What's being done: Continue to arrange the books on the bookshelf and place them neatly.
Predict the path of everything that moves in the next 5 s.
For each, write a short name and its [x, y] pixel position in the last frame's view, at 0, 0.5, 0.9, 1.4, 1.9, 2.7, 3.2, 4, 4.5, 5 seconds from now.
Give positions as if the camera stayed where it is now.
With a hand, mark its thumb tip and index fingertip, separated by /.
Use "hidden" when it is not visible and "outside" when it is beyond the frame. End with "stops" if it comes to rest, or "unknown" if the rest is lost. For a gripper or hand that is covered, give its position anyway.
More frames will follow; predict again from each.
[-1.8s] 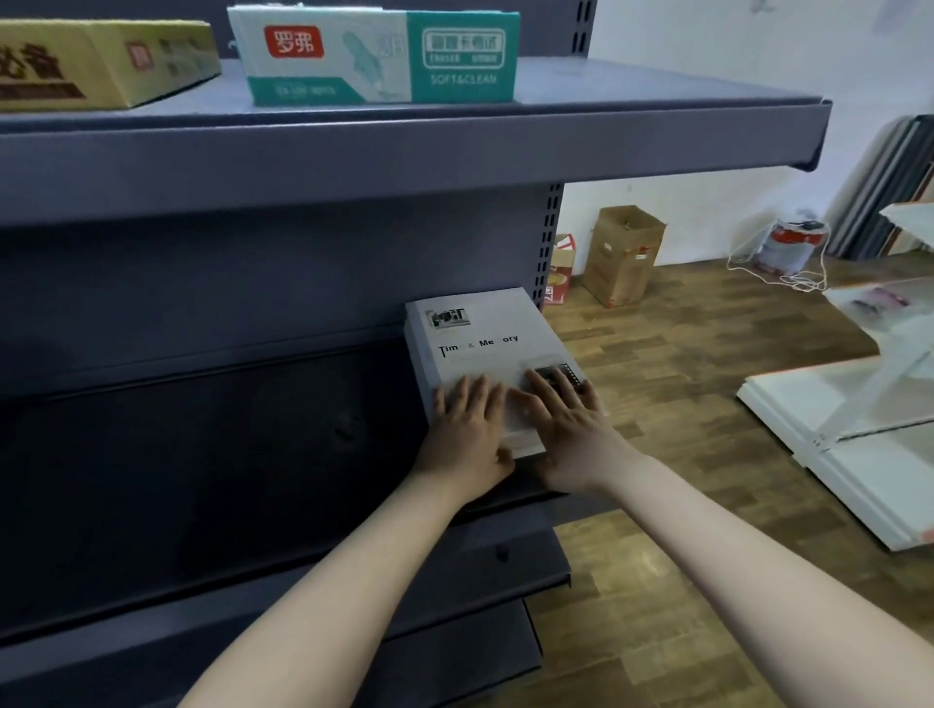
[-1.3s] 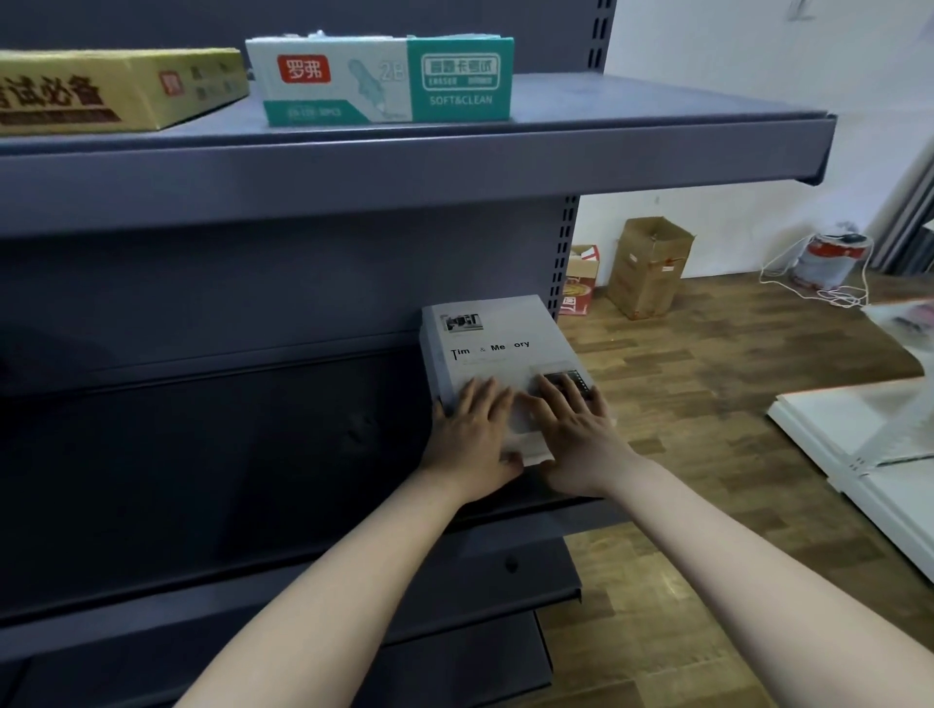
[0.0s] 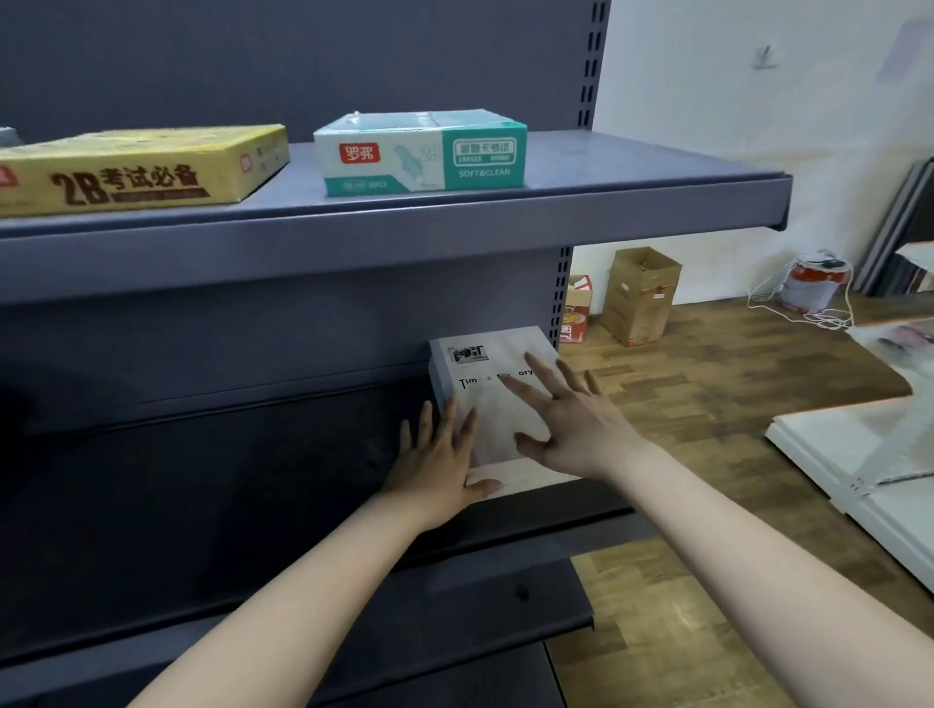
grey notebook with photo collage cover: hidden outside outside outside outside outside outside [230, 432] [508, 425] [531, 420]
left hand: [499, 476]/[473, 403] [118, 499]/[86, 421] outside outside outside outside outside [24, 594]/[125, 513] [405, 485]/[467, 440] [499, 489]/[514, 434]
right hand: [512, 433]/[501, 366] [136, 494]/[116, 418] outside outside outside outside outside [227, 532]/[222, 488] [549, 517]/[519, 467] [547, 491]/[545, 426]

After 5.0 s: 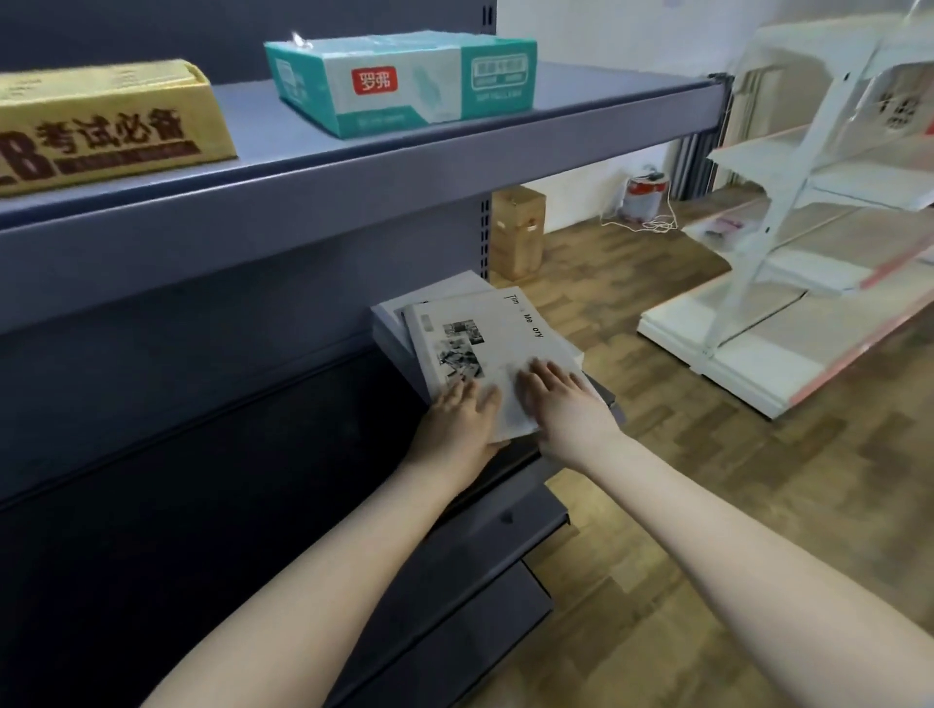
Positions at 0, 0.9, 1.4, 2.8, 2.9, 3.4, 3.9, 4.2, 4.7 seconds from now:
grey notebook with photo collage cover: [490, 361] [475, 342] [468, 340] [471, 319] stops
left hand: [499, 427]/[496, 374] [513, 387]/[485, 353] [509, 383]/[482, 349] [386, 471]/[346, 429] [352, 485]/[315, 440] outside outside outside outside
right hand: [539, 415]/[521, 359] [534, 396]/[506, 332] [533, 390]/[503, 329] [391, 442]/[370, 384] [357, 457]/[342, 396] outside outside outside outside

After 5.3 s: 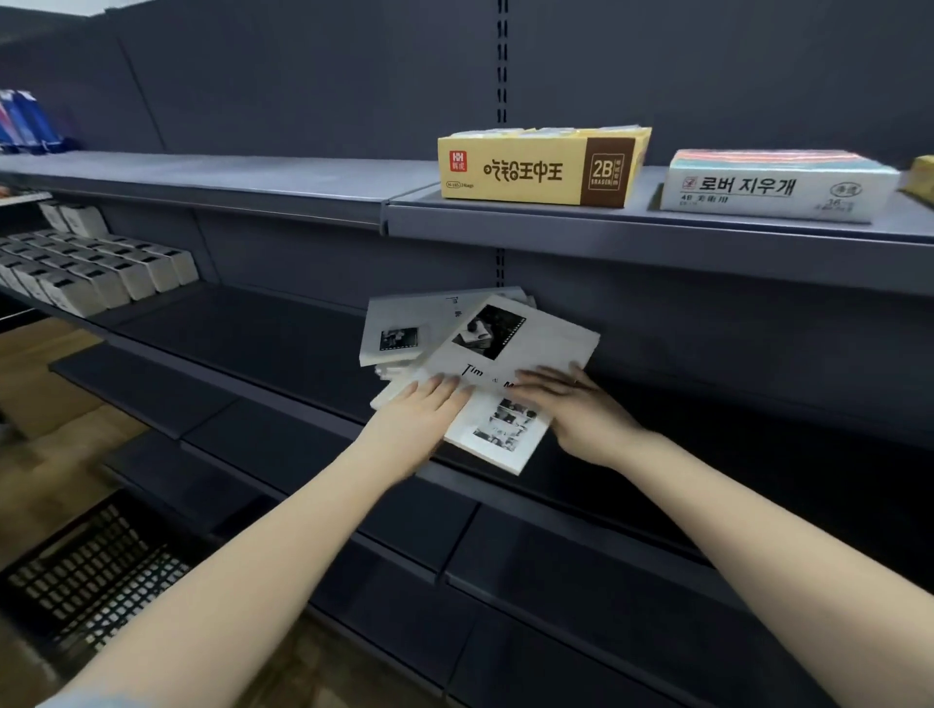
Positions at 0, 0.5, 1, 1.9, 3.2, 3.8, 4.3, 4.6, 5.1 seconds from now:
grey Time Memory notebook with large black photo: [492, 380] [567, 376] [814, 449] outside outside outside outside stops
left hand: [409, 439]/[453, 396] [507, 435]/[542, 409] [683, 516]/[759, 480] outside outside outside outside [904, 530]/[888, 462] [568, 441]/[548, 401]
right hand: [554, 412]/[505, 379] [649, 432]/[604, 418] outside/[886, 527] outside outside outside outside outside [620, 451]/[597, 389]

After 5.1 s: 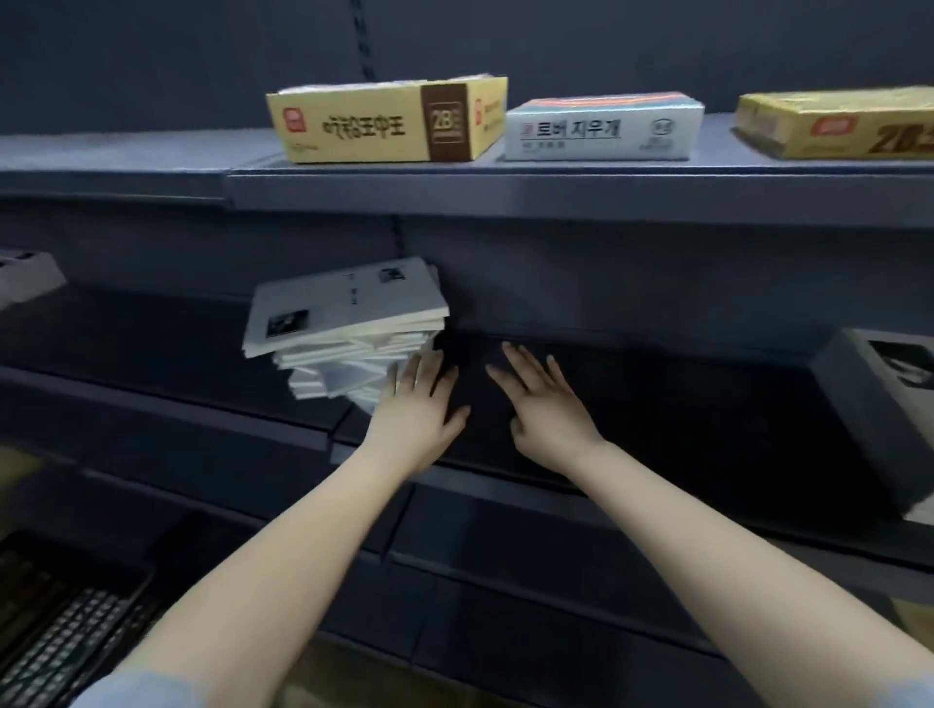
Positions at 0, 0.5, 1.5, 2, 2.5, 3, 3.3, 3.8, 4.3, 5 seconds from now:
grey Time Memory notebook with POST stamp: [346, 304] [346, 304] [378, 302] [389, 315] [395, 316] [462, 331] [575, 336] [904, 405] outside outside
left hand: [467, 406]/[448, 369] [294, 404]/[278, 364] [257, 392]/[280, 357] [328, 366]/[324, 329] [350, 402]/[326, 388] [404, 392]/[437, 338] [532, 375]/[570, 333] [831, 436]/[919, 399] outside outside
right hand: [517, 408]/[490, 350] [360, 387]/[316, 346] [373, 385]/[350, 323] [413, 371]/[402, 358] [408, 364]/[386, 339] [491, 369]/[455, 346] [627, 399]/[598, 389] outside outside outside

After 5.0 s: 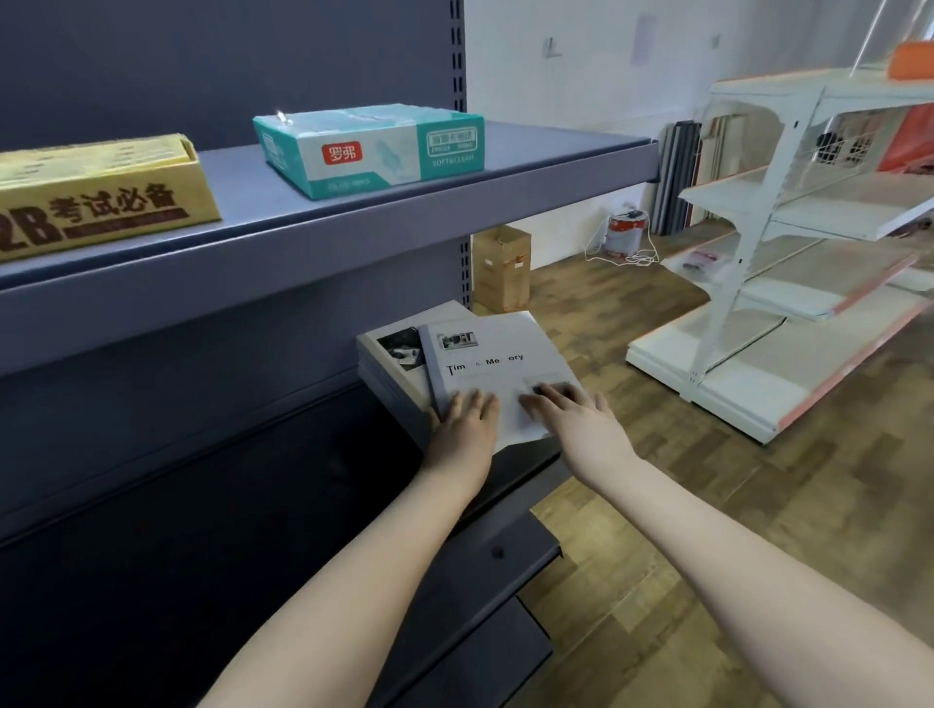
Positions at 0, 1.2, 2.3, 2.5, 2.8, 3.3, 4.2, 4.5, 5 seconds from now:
grey Time Memory notebook with POST stamp: [502, 377] [452, 359] [417, 379] stops
left hand: [478, 429]/[490, 384] [501, 418]/[460, 391] [305, 487]/[284, 434] [132, 559]/[115, 496] outside outside unknown
right hand: [557, 417]/[524, 388] [523, 408]/[498, 347] [369, 464]/[320, 396] [220, 529]/[145, 465] outside outside outside outside outside

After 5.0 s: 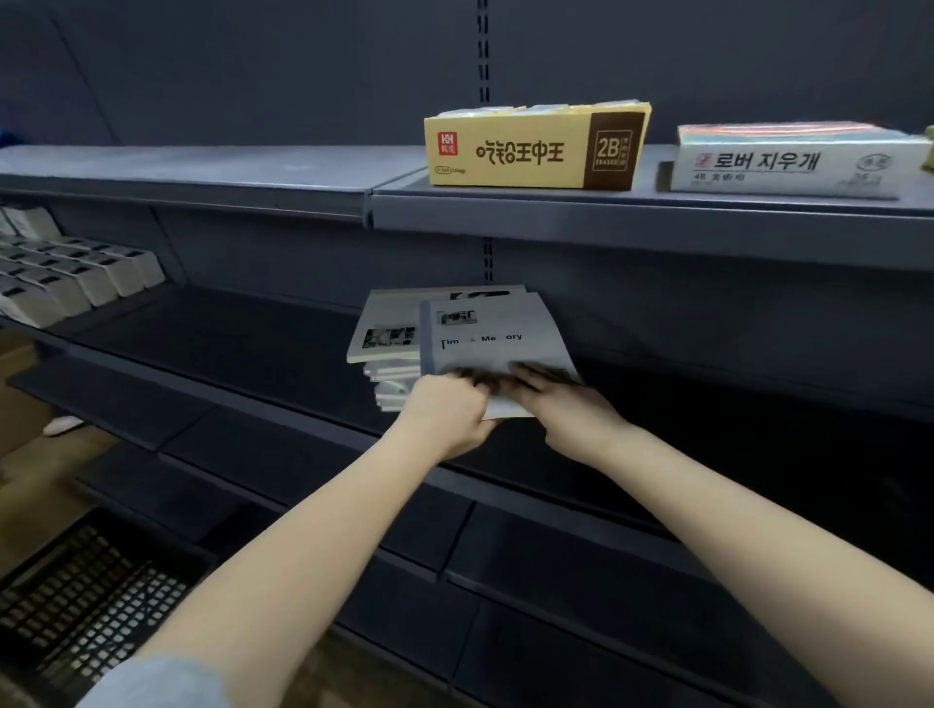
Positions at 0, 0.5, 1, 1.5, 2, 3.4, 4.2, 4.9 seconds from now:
grey Time Memory notebook with POST stamp: [496, 352] [587, 371] [835, 403] outside outside outside outside hidden
left hand: [498, 407]/[489, 376] [532, 439]/[573, 381] [762, 451]/[831, 406] outside outside outside outside [523, 402]/[515, 326]
right hand: [552, 406]/[496, 366] [662, 425]/[592, 376] [927, 495]/[851, 454] outside outside outside outside [561, 390]/[559, 334]

